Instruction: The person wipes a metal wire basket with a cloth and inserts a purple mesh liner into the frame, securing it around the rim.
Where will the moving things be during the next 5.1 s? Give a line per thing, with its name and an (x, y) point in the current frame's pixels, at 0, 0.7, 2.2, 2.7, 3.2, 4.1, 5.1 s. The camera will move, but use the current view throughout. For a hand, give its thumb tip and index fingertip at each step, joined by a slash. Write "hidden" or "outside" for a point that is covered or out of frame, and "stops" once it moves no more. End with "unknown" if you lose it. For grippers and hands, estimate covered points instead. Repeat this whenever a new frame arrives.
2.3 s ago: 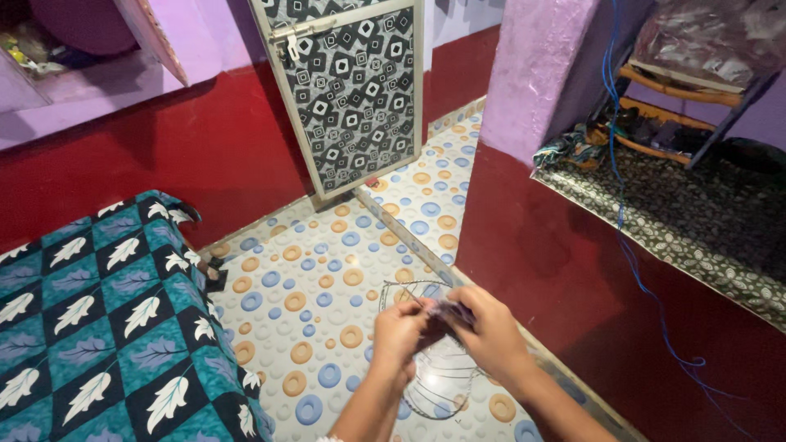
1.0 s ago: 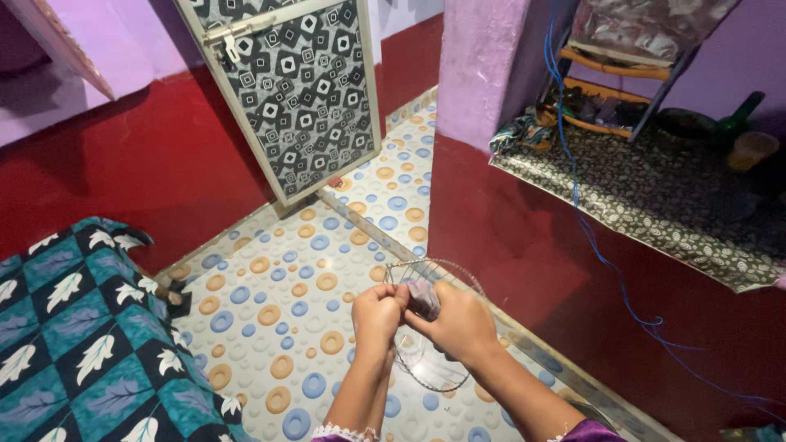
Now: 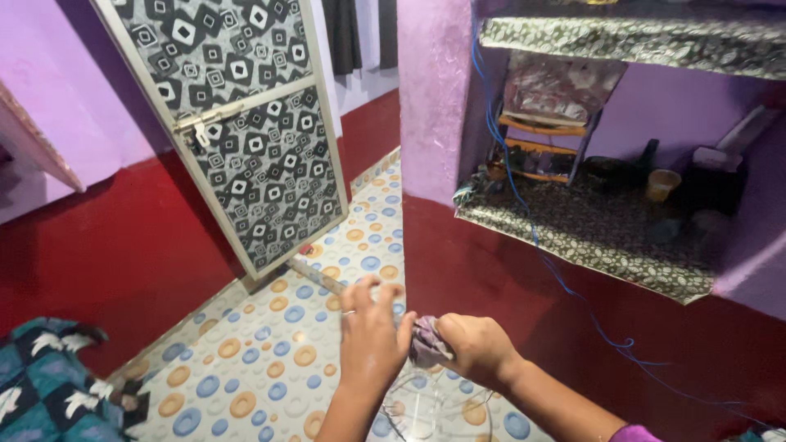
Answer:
metal wire basket: (436, 399) (511, 360) (589, 366) (589, 360) (543, 338) (554, 342) (510, 357)
purple cloth: (427, 341) (527, 260) (590, 342) (560, 344) (546, 349) (527, 368) (538, 391)
left hand: (409, 313)/(394, 299) (480, 341)/(482, 322) (548, 343)/(560, 336) (532, 329)/(547, 321) (521, 324)/(534, 313) (524, 320)/(527, 324) (520, 345)/(522, 330)
right hand: (431, 349)/(442, 334) (514, 240)/(510, 246) (598, 312)/(599, 299) (567, 313)/(567, 301) (586, 320)/(546, 317) (554, 339)/(533, 330) (560, 345)/(540, 349)

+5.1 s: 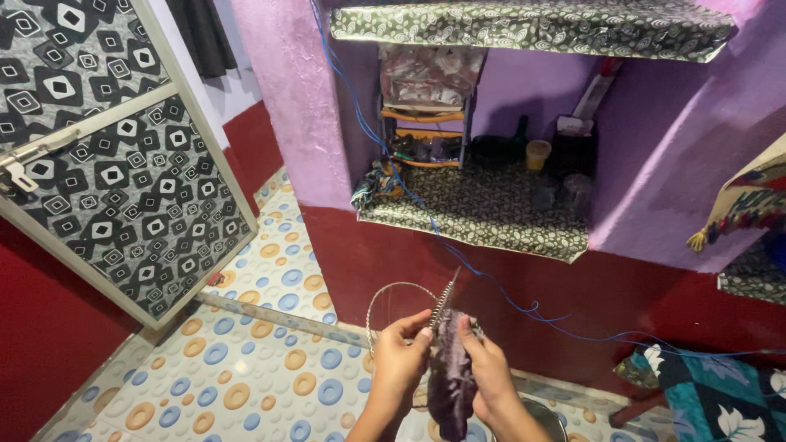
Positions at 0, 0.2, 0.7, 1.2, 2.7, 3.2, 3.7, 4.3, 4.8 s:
metal wire basket: (424, 344) (447, 345) (439, 353) (469, 356) (444, 335) (423, 335) (420, 317) (434, 353) (429, 360)
purple cloth: (452, 371) (450, 363) (454, 362) (462, 351) (507, 315) (496, 362) (496, 349) (430, 307) (398, 307)
left hand: (430, 330)/(431, 313) (440, 340)/(442, 324) (427, 327)/(426, 313) (451, 343)/(452, 331) (445, 352)/(443, 334) (407, 372)/(427, 340) (363, 342)/(356, 321) (390, 365)/(388, 318) (391, 371)/(390, 333)
right hand: (465, 321)/(449, 328) (458, 313)/(446, 322) (456, 316)/(449, 322) (460, 304)/(453, 314) (477, 325)/(503, 307) (480, 336)/(478, 326) (486, 332)/(483, 322) (424, 313)/(426, 300) (411, 318)/(405, 303)

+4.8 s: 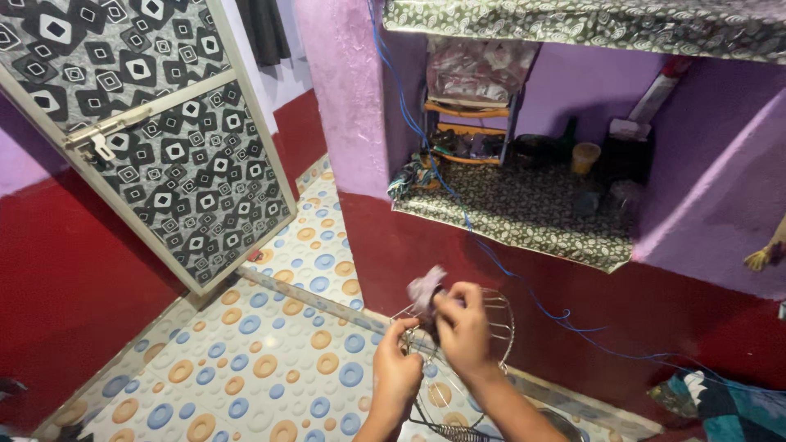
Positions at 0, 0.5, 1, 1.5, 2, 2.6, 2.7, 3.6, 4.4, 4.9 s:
metal wire basket: (454, 356) (447, 354) (456, 348) (451, 345) (440, 332) (468, 313) (464, 313) (477, 290) (484, 292) (495, 299)
purple cloth: (429, 300) (437, 311) (425, 316) (454, 301) (474, 315) (447, 289) (436, 302) (447, 284) (453, 288) (471, 300)
left hand: (416, 362)/(418, 325) (404, 355)/(409, 322) (409, 351)/(411, 331) (410, 352)/(407, 343) (399, 353)/(390, 333) (420, 369)/(431, 299) (414, 362)/(423, 293) (426, 355)/(456, 289) (414, 353)/(436, 281) (426, 362)/(456, 291)
right hand: (440, 311)/(436, 296) (452, 314)/(437, 291) (438, 316)/(428, 297) (469, 294)/(463, 275) (490, 306)/(492, 287) (474, 301)/(480, 283) (443, 320)/(452, 287) (463, 311)/(464, 286) (474, 288)/(472, 265) (500, 275)/(506, 260)

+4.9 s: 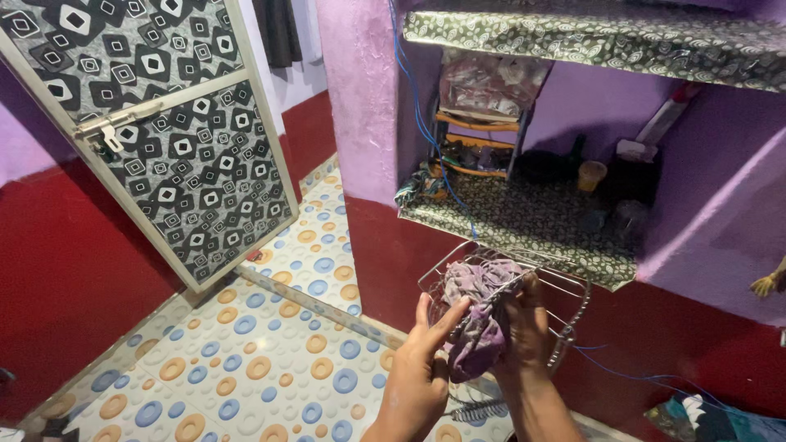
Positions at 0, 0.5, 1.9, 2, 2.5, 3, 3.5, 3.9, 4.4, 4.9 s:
metal wire basket: (504, 313) (530, 322) (512, 332) (516, 332) (479, 314) (491, 317) (518, 330) (499, 317) (520, 335) (518, 337)
purple cloth: (476, 313) (472, 297) (475, 326) (476, 326) (497, 325) (496, 326) (491, 308) (514, 320) (479, 307) (516, 317)
left hand: (431, 372)/(466, 304) (434, 379)/(467, 320) (472, 391)/(460, 308) (472, 390)/(446, 305) (469, 360)/(432, 303) (455, 379)/(462, 301) (494, 400)/(491, 324) (474, 380)/(479, 298) (494, 387)/(501, 309) (499, 390)/(499, 309)
right hand: (507, 289)/(513, 275) (490, 268)/(503, 266) (488, 309)/(498, 304) (494, 311)/(503, 303) (542, 328)/(520, 311) (532, 335)/(530, 304) (492, 297)/(503, 284) (547, 302)/(552, 296) (492, 296)/(491, 292) (518, 326)/(533, 309)

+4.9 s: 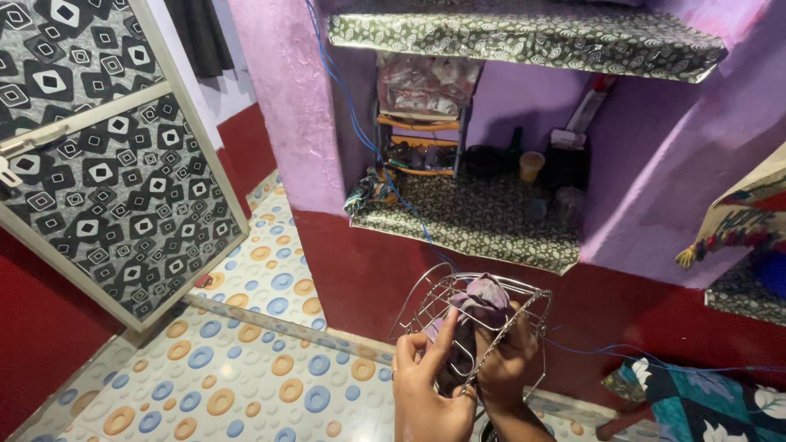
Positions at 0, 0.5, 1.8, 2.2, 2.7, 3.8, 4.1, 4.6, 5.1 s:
metal wire basket: (474, 334) (485, 340) (494, 346) (480, 342) (481, 349) (429, 339) (435, 348) (457, 367) (431, 362)
purple cloth: (473, 313) (444, 308) (458, 312) (431, 307) (425, 309) (413, 351) (514, 274) (491, 318) (464, 306)
left hand: (462, 390)/(453, 309) (477, 403)/(474, 323) (483, 363)/(443, 312) (453, 356)/(428, 306) (418, 356)/(407, 312) (391, 351)/(376, 305) (384, 356)/(383, 302) (389, 378)/(398, 327) (372, 341)/(355, 320)
right hand: (476, 322)/(487, 303) (474, 397)/(470, 380) (456, 323)/(464, 308) (444, 347)/(438, 306) (442, 329)/(446, 288) (427, 362)/(409, 341) (537, 259)/(530, 231) (462, 283)/(451, 274) (457, 283)/(462, 261)

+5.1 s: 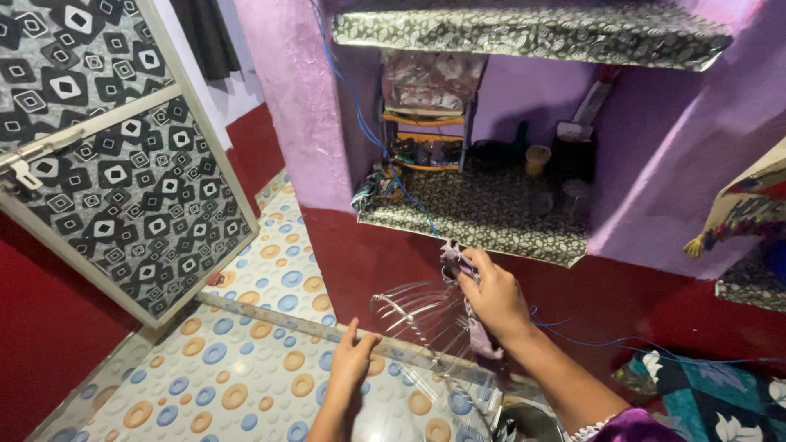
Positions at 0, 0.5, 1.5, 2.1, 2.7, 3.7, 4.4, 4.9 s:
metal wire basket: (436, 354) (425, 344) (407, 342) (397, 339) (425, 327) (410, 338) (410, 359) (388, 340)
purple cloth: (468, 297) (458, 311) (445, 348) (463, 333) (482, 316) (464, 312) (440, 330) (436, 317)
left hand: (378, 332)/(361, 313) (392, 331)/(401, 302) (348, 343)/(352, 344) (343, 339)/(348, 343) (428, 379)/(410, 323) (447, 356)/(412, 335) (405, 332)/(410, 345) (397, 339)/(397, 338)
right hand: (461, 275)/(466, 252) (470, 288)/(467, 257) (460, 383)/(478, 364) (457, 321)/(458, 307) (469, 297)/(469, 287) (463, 297)/(464, 286) (432, 326)/(430, 313) (445, 335)/(443, 321)

